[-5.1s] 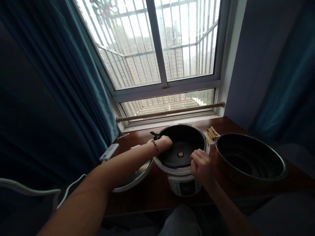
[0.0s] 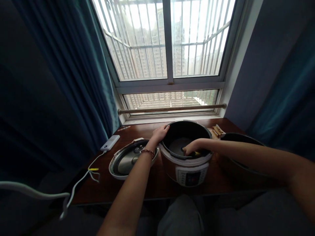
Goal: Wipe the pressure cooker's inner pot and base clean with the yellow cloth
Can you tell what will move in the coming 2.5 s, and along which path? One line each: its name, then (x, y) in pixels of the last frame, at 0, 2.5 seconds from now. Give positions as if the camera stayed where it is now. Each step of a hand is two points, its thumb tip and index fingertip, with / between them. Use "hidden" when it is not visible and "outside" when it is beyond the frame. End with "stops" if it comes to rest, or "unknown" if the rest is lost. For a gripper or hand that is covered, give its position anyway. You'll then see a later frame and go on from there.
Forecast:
yellow cloth with dark backing: (194, 153) (176, 146)
left hand: (170, 126)/(169, 127) (184, 139)/(183, 138)
right hand: (187, 158)/(186, 159) (204, 151)/(204, 156)

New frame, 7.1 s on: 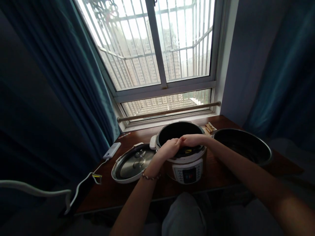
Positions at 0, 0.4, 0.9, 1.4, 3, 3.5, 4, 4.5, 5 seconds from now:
yellow cloth with dark backing: (186, 151) (183, 149) hidden hidden (166, 146) (171, 128) (171, 139) (170, 159) (171, 162)
left hand: (182, 139)/(184, 146) (195, 143)/(188, 153) (191, 156)/(188, 160) unknown
right hand: (180, 146)/(180, 150) (199, 134)/(196, 137) (199, 135)/(197, 139) (199, 135)/(198, 139) (199, 136)/(197, 141) (199, 136)/(197, 140) (198, 136)/(197, 140) (166, 153)/(171, 151) (173, 158)/(173, 155)

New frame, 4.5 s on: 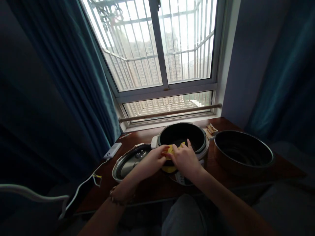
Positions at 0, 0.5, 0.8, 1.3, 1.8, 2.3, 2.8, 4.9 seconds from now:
yellow cloth with dark backing: (171, 159) (172, 162) (192, 153) (189, 130) (178, 123) (189, 132) (194, 140) (209, 159)
left hand: (168, 157)/(173, 154) (167, 142)/(172, 138) (168, 150)/(172, 154) (167, 149)/(171, 154) stops
right hand: (168, 152)/(173, 150) (174, 157)/(174, 155) (196, 148)/(195, 147) (193, 127)/(193, 127) (180, 119)/(183, 120) (191, 127)/(194, 126) (201, 139)/(203, 141) (219, 162)/(214, 157)

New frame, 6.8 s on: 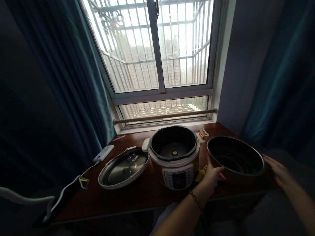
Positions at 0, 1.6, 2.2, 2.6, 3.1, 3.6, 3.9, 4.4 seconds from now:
dark metal inner pot: (235, 161) (218, 123) (168, 129) (169, 134) (171, 139) (171, 141) stops
left hand: (224, 168)/(209, 159) (173, 153)/(166, 124) (132, 152)/(132, 133) (138, 153)/(138, 137) (144, 153)/(143, 140) (149, 157)/(146, 144) (150, 158)/(147, 144) (155, 161)/(148, 145)
right hand: (261, 159)/(261, 156) (265, 118)/(264, 110) (195, 117)/(194, 112) (193, 123)/(191, 118) (191, 129)/(189, 125) (189, 132)/(187, 130) (189, 132)/(187, 132) (189, 134)/(187, 133)

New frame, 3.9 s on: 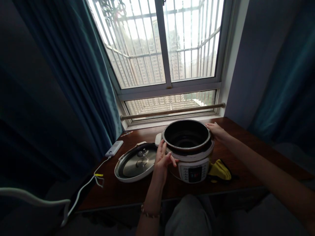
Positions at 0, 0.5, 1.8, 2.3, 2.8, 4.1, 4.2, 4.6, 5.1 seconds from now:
yellow cloth with dark backing: (220, 170) (220, 170) (220, 170) (226, 169) (231, 173) (261, 169) (263, 169) (261, 167) (255, 166)
left hand: (171, 152)/(165, 138) (176, 154)/(166, 139) (176, 171)/(162, 158) (199, 212)/(198, 203) (224, 187)/(219, 177) (226, 202)/(223, 185) (226, 202)/(223, 185) (218, 205)/(214, 187) (139, 190)/(140, 187)
right hand: (202, 126)/(201, 126) (202, 128)/(200, 127) (220, 146)/(218, 137) (224, 168)/(224, 170) unknown

